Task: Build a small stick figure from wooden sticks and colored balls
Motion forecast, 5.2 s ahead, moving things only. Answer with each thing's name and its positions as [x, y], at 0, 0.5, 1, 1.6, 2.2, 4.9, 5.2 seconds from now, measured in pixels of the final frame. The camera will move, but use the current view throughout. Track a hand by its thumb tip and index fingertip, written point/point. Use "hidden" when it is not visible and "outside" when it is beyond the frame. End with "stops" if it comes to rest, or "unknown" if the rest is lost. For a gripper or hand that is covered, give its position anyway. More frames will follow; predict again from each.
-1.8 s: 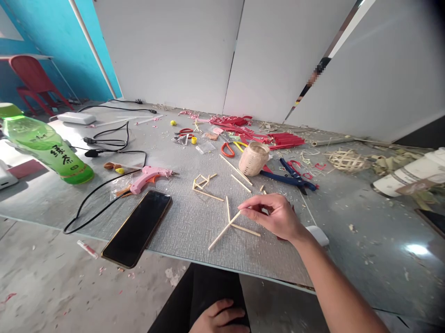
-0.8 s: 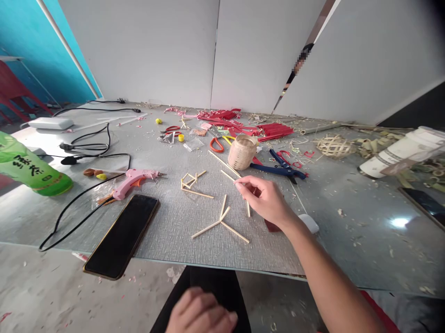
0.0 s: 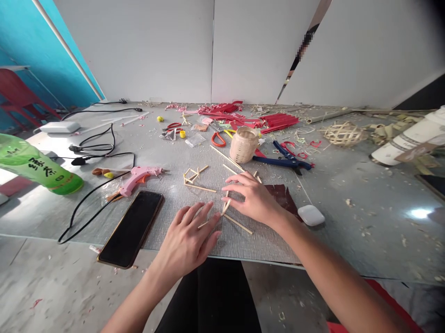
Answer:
three-pronged wooden stick figure: [223, 214] [222, 214] [223, 214] [224, 213] [233, 214] [237, 218] [237, 218]
glued wooden stick frame: [196, 179] [196, 179] [196, 179] [196, 179] [196, 179] [211, 169] [228, 192]
left hand: [216, 232]/[221, 216] [215, 231]/[221, 217] [215, 230]/[222, 217] [212, 235]/[217, 230] [219, 250]/[228, 232] [198, 171]/[198, 154] [212, 190]/[213, 171]
right hand: [224, 198]/[222, 191] [223, 200]/[223, 189] [223, 201]/[223, 190] [231, 182]/[230, 198] [230, 182]/[226, 200] unknown

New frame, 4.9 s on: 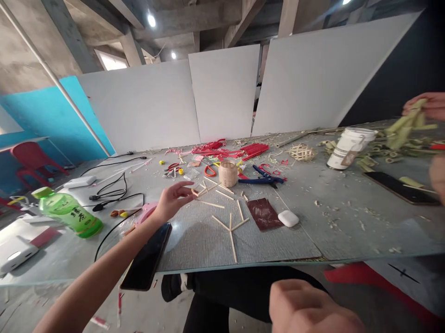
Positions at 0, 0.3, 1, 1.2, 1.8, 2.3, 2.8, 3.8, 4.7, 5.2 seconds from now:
glued wooden stick frame: [204, 193] [219, 208] [226, 210] [228, 213] [227, 211] [227, 211] [227, 212] [231, 215] stops
left hand: [196, 196]/[195, 185] [208, 208]/[207, 195] [216, 210]/[215, 198] [219, 215]/[216, 203] [218, 213]/[217, 203] [218, 213]/[218, 203] [220, 215]/[219, 203] [223, 223]/[223, 208] [224, 226]/[225, 209] [224, 227]/[225, 209]

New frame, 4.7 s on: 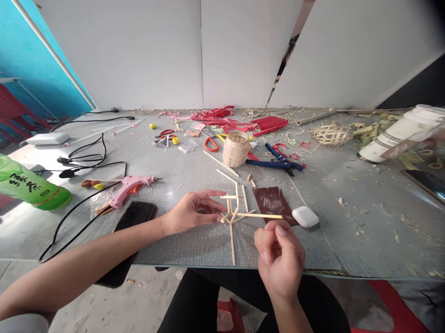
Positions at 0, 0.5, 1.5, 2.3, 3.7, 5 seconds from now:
right hand: [278, 226]/[266, 232] [281, 226]/[268, 236] [278, 221]/[267, 225] [263, 217]/[252, 210] [267, 218]/[258, 209] [265, 218]/[253, 205]

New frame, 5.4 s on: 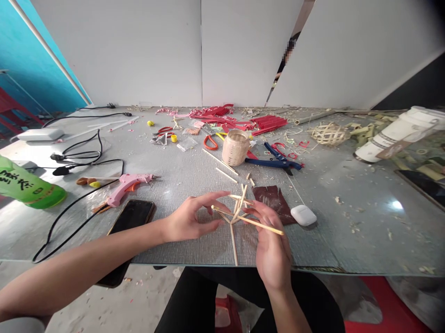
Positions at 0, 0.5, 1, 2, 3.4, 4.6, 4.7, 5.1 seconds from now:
left hand: [222, 223]/[232, 192] [222, 223]/[231, 192] [220, 222]/[228, 191] [222, 221]/[228, 207] [223, 222]/[229, 219] stops
right hand: [266, 216]/[254, 203] [266, 216]/[255, 205] [267, 218]/[258, 210] [268, 232]/[267, 222] [263, 227]/[264, 221] stops

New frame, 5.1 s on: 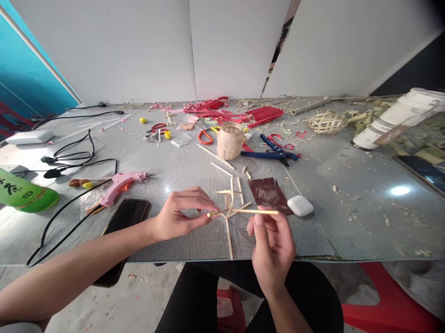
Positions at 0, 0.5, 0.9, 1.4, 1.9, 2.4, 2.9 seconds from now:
glued wooden stick frame: [232, 205] [232, 205] [232, 206] [231, 206] [231, 205] [230, 201] [217, 190]
left hand: [215, 217]/[224, 214] [214, 217]/[222, 212] [214, 215]/[217, 210] [216, 218]/[217, 215] [218, 215]/[219, 212] [226, 224]/[227, 210] [210, 204]/[209, 199]
right hand: [257, 219]/[259, 211] [257, 217]/[259, 209] [263, 220]/[267, 207] [265, 219]/[267, 208] [265, 218]/[265, 208] stops

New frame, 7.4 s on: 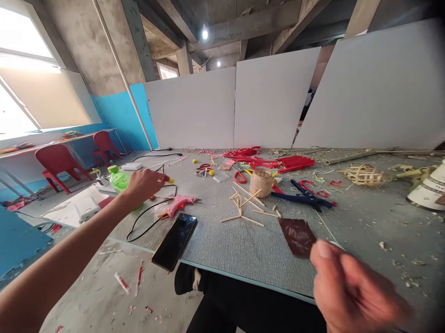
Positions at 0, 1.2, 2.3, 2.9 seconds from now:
yellow clay ball: [171, 181] [273, 221] hidden [143, 201]
orange clay ball: hidden [226, 233] [155, 315] hidden
left hand: [162, 180]/[164, 178] [233, 239]/[234, 242] [158, 313]/[171, 332] [248, 214]/[263, 229]
right hand: [310, 247]/[340, 296] [271, 228]/[270, 218] [154, 200]/[157, 200] [244, 229]/[239, 212]

